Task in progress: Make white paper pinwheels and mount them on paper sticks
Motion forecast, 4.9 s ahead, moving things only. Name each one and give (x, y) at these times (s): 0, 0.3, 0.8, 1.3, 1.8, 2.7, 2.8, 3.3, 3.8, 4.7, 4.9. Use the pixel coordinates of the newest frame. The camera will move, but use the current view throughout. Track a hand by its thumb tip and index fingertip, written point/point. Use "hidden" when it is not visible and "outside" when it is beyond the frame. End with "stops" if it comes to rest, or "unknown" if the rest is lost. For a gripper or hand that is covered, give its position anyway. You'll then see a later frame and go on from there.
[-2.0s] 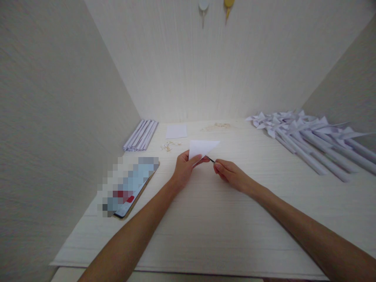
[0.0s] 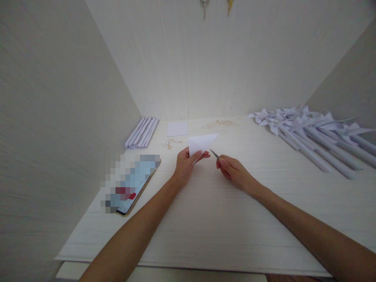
white paper square: (199, 144) (201, 144) (200, 145) (200, 144) (200, 144) (208, 150) (208, 151) (214, 161) (213, 161) (210, 165) (210, 165)
small thread snips: (218, 157) (228, 133) (211, 125) (211, 125) (210, 125) (215, 125) stops
left hand: (204, 151)/(204, 150) (204, 151)/(204, 151) (202, 150)/(203, 151) (202, 150)/(203, 150) (203, 150)/(202, 150) (211, 156)/(212, 157) (212, 158)/(213, 159) (214, 167)/(217, 166) (207, 154)/(219, 154) (195, 145)/(207, 153) (195, 146)/(207, 154)
right hand: (218, 158)/(219, 169) (227, 135)/(223, 141) (211, 126)/(212, 126) (212, 126)/(212, 127) (210, 126)/(211, 126) (222, 150)/(225, 153) (224, 147)/(224, 150) (224, 147)/(224, 152) (222, 149)/(222, 156) (217, 160)/(219, 158) (216, 157)/(216, 159)

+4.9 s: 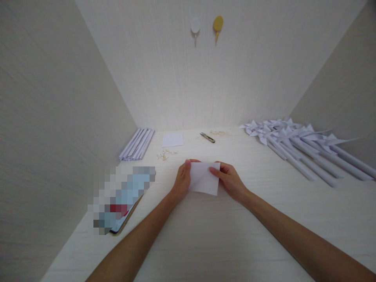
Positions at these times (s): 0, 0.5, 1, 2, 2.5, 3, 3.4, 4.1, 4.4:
white paper square: (204, 177) (209, 177) (206, 172) (209, 168) (214, 165) (215, 160) (207, 167) (198, 165) (195, 161)
left hand: (189, 158)/(200, 165) (211, 176)/(203, 165) (205, 172)/(199, 160) (203, 170)/(197, 162) (199, 168)/(196, 161) (198, 165)/(198, 160) (201, 164)/(203, 165) (193, 161)/(191, 162) (186, 156)/(187, 157)
right hand: (209, 169)/(210, 171) (212, 164)/(213, 168) (211, 167)/(212, 167) (215, 164)/(213, 162) (220, 161)/(218, 160) (221, 157)/(221, 156) (212, 165)/(210, 163) (216, 165)/(220, 168) (219, 170)/(224, 172)

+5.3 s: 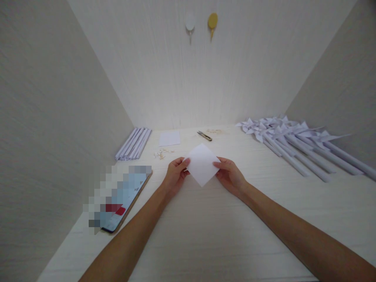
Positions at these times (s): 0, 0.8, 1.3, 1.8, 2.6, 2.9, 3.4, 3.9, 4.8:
white paper square: (202, 164) (187, 154) (186, 152) (180, 147) (182, 149) (183, 148) (176, 148) (179, 148) (183, 149)
small thread snips: (205, 136) (205, 136) (202, 133) (209, 143) (200, 170) (199, 174) (217, 163) (202, 175) (202, 180)
left hand: (191, 159)/(190, 163) (186, 155)/(186, 156) (185, 153)/(184, 161) (188, 155)/(187, 158) (189, 157)/(188, 157) (189, 157)/(190, 158) (184, 154)/(185, 157) (186, 155)/(187, 157) (189, 158)/(190, 160)
right hand: (212, 163)/(212, 163) (215, 149)/(217, 153) (202, 136)/(201, 138) (211, 142)/(207, 149) (202, 169)/(199, 177) (200, 172)/(199, 181) (218, 158)/(214, 167) (203, 169)/(202, 181) (200, 173)/(201, 184)

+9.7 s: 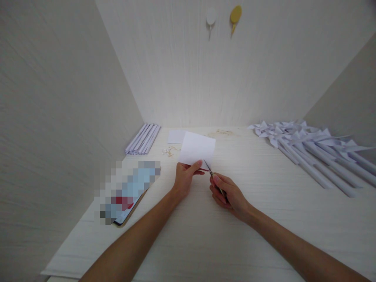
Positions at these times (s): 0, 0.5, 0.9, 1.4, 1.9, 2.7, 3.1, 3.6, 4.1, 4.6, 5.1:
white paper square: (197, 151) (200, 152) (200, 152) (202, 154) (204, 153) (205, 155) (205, 155) (193, 146) (203, 151) (195, 148) (195, 148)
left hand: (204, 161)/(202, 161) (205, 162)/(203, 161) (205, 163)/(203, 161) (207, 165)/(205, 161) (209, 166)/(206, 163) (209, 167)/(207, 162) (200, 159)/(198, 157) (192, 153)/(189, 160) (205, 163)/(200, 171) (202, 159)/(204, 170) (201, 160)/(206, 171)
right hand: (211, 174)/(217, 187) (211, 174)/(215, 186) (212, 174)/(216, 187) (212, 173)/(215, 186) (213, 173)/(216, 187) (214, 174)/(217, 187) (213, 173)/(219, 187) (213, 174)/(218, 186) (218, 169)/(219, 181) (212, 173)/(214, 187) (213, 174)/(214, 187)

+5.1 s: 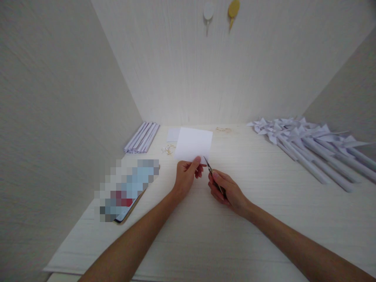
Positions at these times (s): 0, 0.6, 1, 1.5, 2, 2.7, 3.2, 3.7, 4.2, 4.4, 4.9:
white paper square: (194, 145) (195, 145) (195, 145) (195, 144) (194, 145) (194, 145) (194, 145) (195, 146) (200, 148) (202, 149) (202, 150)
left hand: (200, 157)/(206, 168) (202, 157)/(207, 167) (201, 157)/(207, 168) (201, 158)/(205, 168) (201, 158)/(205, 169) (201, 157)/(206, 168) (201, 158)/(206, 169) (201, 158)/(206, 170) (205, 160)/(207, 175) (208, 162)/(208, 178) (208, 163)/(209, 178)

